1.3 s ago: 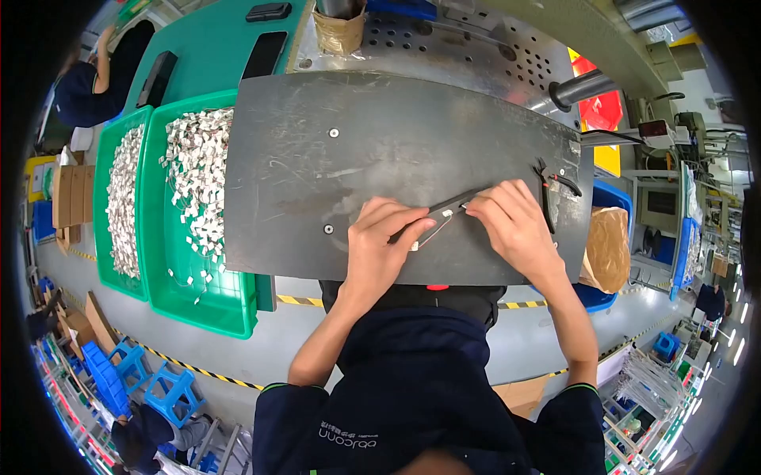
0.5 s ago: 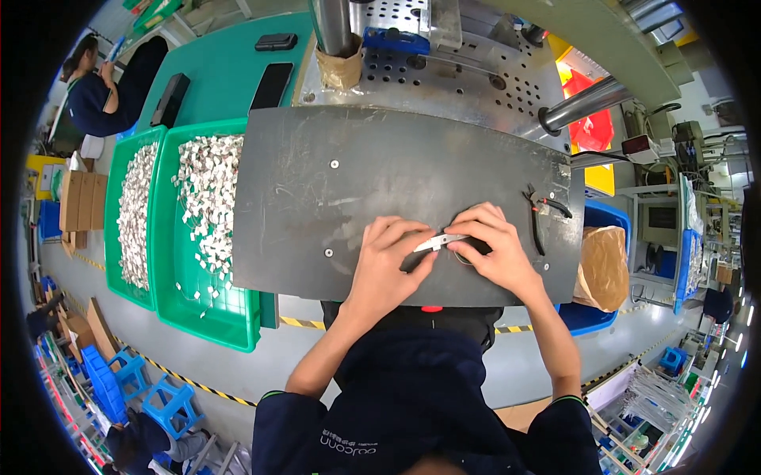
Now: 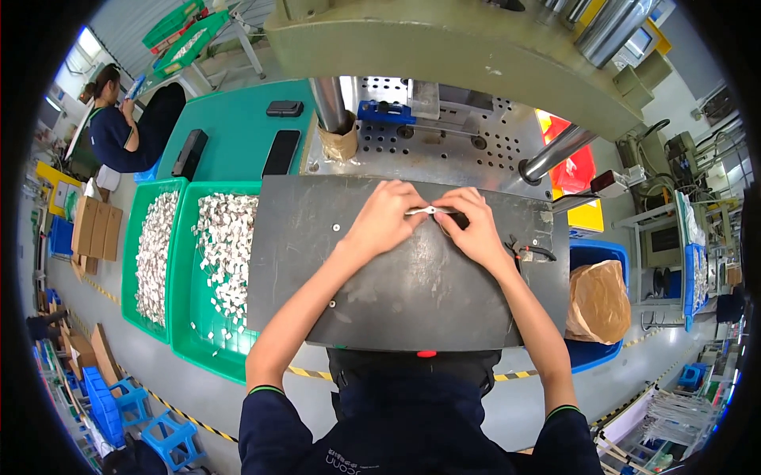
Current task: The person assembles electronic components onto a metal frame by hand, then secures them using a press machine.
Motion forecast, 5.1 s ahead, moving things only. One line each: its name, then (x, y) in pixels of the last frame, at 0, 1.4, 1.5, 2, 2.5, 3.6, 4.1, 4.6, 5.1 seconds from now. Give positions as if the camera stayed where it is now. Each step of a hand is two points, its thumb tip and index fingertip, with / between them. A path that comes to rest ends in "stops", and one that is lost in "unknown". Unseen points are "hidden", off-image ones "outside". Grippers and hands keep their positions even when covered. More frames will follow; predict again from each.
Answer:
slim metal bar: hidden hidden hidden hidden hidden hidden hidden (441, 232) (444, 256)
square steel mold top block: hidden hidden hidden hidden hidden (453, 266) (453, 282) (522, 207) (524, 208)
grooved steel mold base: hidden hidden hidden hidden hidden (443, 274) (436, 264) (440, 238) (440, 238)
left hand: (423, 220)/(424, 210) (415, 220)/(416, 212) (411, 218)/(412, 211) (390, 219)/(387, 214) (419, 217)/(421, 206) (422, 297)/(435, 256) (419, 290)/(424, 257) (423, 253)/(421, 226) (405, 268)/(413, 253)
right hand: (435, 220)/(435, 208) (441, 219)/(446, 213) (442, 220)/(446, 214) (462, 223)/(466, 215) (442, 216)/(440, 199) (439, 284)/(452, 243) (450, 297)/(455, 257) (514, 210)/(525, 187) (467, 262)/(466, 246)

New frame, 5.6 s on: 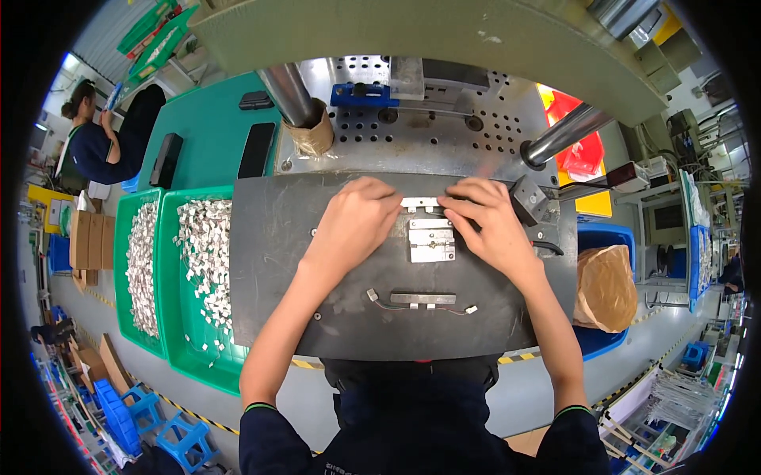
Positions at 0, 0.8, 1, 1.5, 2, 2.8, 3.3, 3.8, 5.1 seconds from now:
slim metal bar: (422, 202) (433, 233) (434, 234) (433, 233) (431, 233) (433, 231) (430, 231) hidden (431, 232)
square steel mold top block: (530, 199) (530, 199) (530, 199) (530, 199) (530, 199) (530, 199) (530, 199) (530, 199) (519, 231)
short wire with white connectors: (404, 211) (401, 245) (404, 247) (403, 246) (403, 245) hidden hidden hidden (395, 245)
short wire with white connectors: (440, 211) (461, 241) (463, 243) (459, 238) (456, 242) (462, 238) stops
left hand: (396, 210)/(399, 196) (414, 253)/(425, 235) (407, 248)/(421, 233) (400, 255)/(409, 245) (391, 251)/(395, 242) (407, 241)/(426, 222) (420, 238)/(423, 228) (485, 224)/(503, 190) (503, 249)/(512, 210)
right hand: (453, 210)/(450, 193) (452, 255)/(446, 236) (455, 252)/(449, 237) (453, 255)/(443, 236) (440, 261)/(427, 249) (454, 241)/(444, 215) (430, 235)/(432, 227) (509, 269)/(534, 233) (527, 258)/(540, 263)

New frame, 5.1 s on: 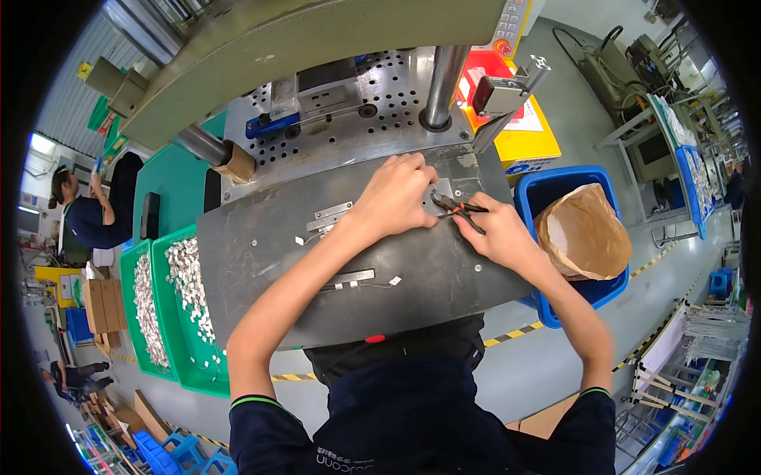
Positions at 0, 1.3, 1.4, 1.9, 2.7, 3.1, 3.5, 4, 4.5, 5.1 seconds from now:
square steel mold top block: (438, 197) (397, 251) (394, 264) (353, 333) (375, 315) (342, 221) (350, 225) hidden hidden hidden
grooved steel mold base: (335, 221) (335, 221) (335, 221) (335, 221) (335, 221) (335, 221) (347, 235) hidden hidden hidden
black and orange pliers: (460, 210) (438, 274) (496, 247) (586, 236) (442, 209) stops
left hand: (431, 219)/(430, 179) (412, 274)/(403, 233) (407, 279)/(368, 247) (353, 346)/(348, 316) (368, 338)/(354, 295) (346, 247)/(323, 194) (345, 247)/(334, 204) (338, 108)/(324, 80) (321, 140)/(317, 125) (344, 208)/(345, 204)
right hand: (460, 222)/(478, 224) (434, 283)/(441, 290) (485, 255)/(487, 270) (587, 236)/(580, 243) (393, 335)/(378, 316) (368, 248)/(349, 222) (368, 242)/(355, 198) (359, 108)/(363, 76) (354, 85)/(364, 65) (365, 66)/(369, 51)

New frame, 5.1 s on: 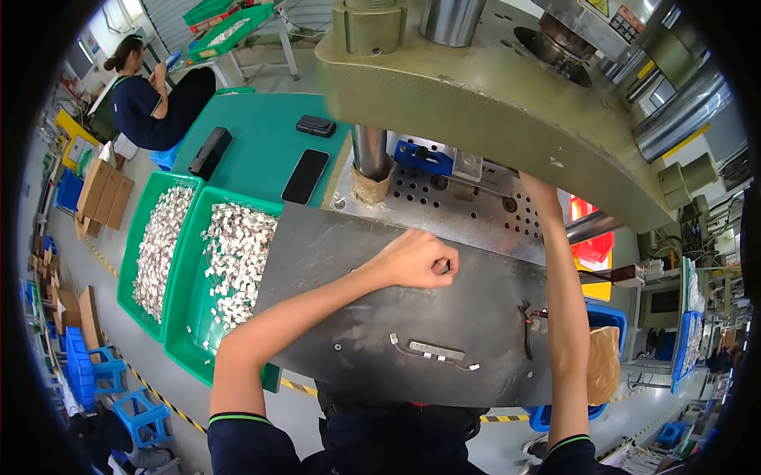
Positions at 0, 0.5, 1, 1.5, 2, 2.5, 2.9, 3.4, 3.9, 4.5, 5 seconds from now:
slim metal bar: (436, 350) (436, 350) (436, 350) (436, 350) (436, 350) (437, 350) (424, 362) (423, 360) (423, 360) (430, 360) (448, 350)
short wire with white connectors: (407, 351) (407, 351) (407, 351) (407, 351) (407, 351) (409, 368) (404, 386) (407, 413) (401, 409) (430, 397) (431, 378)
short wire with white connectors: (459, 366) (459, 366) (459, 366) (459, 366) (459, 366) (458, 361) (451, 366) (451, 366) (451, 366) (455, 367) (472, 353)
left hand: (443, 276)/(445, 272) (419, 318)/(430, 312) (337, 396)/(330, 385) (322, 379)/(322, 380) (376, 360)/(381, 349) (386, 370)/(391, 367) (382, 392)/(387, 390) (396, 415)/(403, 407) (387, 404)/(402, 400) (405, 370)/(408, 364) (425, 362)/(422, 359)
right hand: (512, 151)/(519, 138) (517, 225)/(527, 199) (486, 413)/(483, 415) (488, 400)/(480, 406) (445, 422)/(445, 432) (410, 435)/(411, 433) (429, 403)/(429, 403) (405, 418)/(410, 413) (399, 412)/(402, 405) (440, 386)/(440, 376) (446, 364)/(457, 358)

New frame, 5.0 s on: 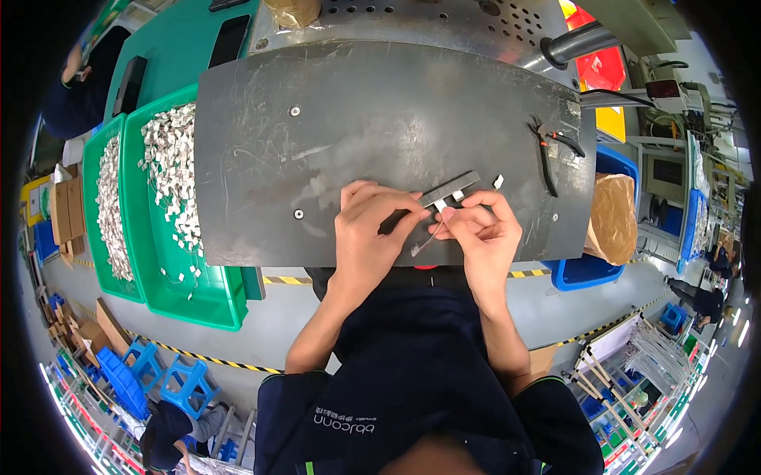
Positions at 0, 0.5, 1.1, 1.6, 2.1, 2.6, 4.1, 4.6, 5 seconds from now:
slim metal bar: (446, 190) (447, 195) (446, 187) (438, 188) (440, 188) (445, 198) (433, 76) (436, 79) (445, 75)
short wire with white connectors: (430, 233) (426, 230) (425, 222) (425, 219) (423, 220) (422, 225) (406, 106) (418, 96) (418, 95)
short wire with white connectors: (479, 191) (480, 195) (517, 199) (486, 195) (479, 196) (472, 220) (468, 96) (468, 95) (464, 90)
left hand: (420, 212)/(414, 208) (423, 215)/(413, 207) (421, 207)/(415, 202) (420, 207)/(414, 201) (420, 206)/(412, 200) (421, 211)/(419, 197) (425, 86)/(423, 72) (434, 93)/(434, 76) (435, 97)/(436, 89)
right hand: (447, 211)/(460, 202) (498, 195)/(504, 180) (487, 203)/(490, 196) (463, 193)/(462, 189) (460, 198)/(456, 188) (541, 146)/(540, 126) (455, 93)/(459, 86) (459, 85)/(459, 79) (458, 78)/(459, 75)

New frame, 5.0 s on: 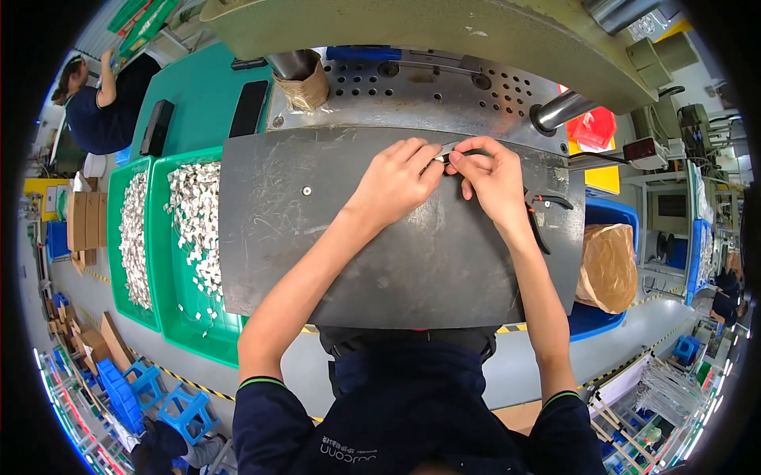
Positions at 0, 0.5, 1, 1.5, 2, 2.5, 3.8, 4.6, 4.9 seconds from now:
short wire with white connectors: (415, 172) (414, 171) (414, 169) (416, 168) (407, 167) (397, 165) (407, 170) hidden hidden
left hand: (431, 173)/(431, 166) (430, 173)/(432, 164) (414, 172)/(411, 166) (420, 168)/(420, 161) (420, 168)/(417, 161) (396, 167)/(393, 166) (417, 173)/(414, 166) (420, 161)/(414, 135) (417, 164)/(419, 142)
right hand: (452, 154)/(454, 150) (452, 158)/(455, 159) (442, 174)/(449, 165) (445, 168)/(450, 161) (446, 167)/(451, 163) (460, 174)/(468, 167) (443, 174)/(448, 167) (449, 20)/(458, 1) (456, 12)/(466, 0)

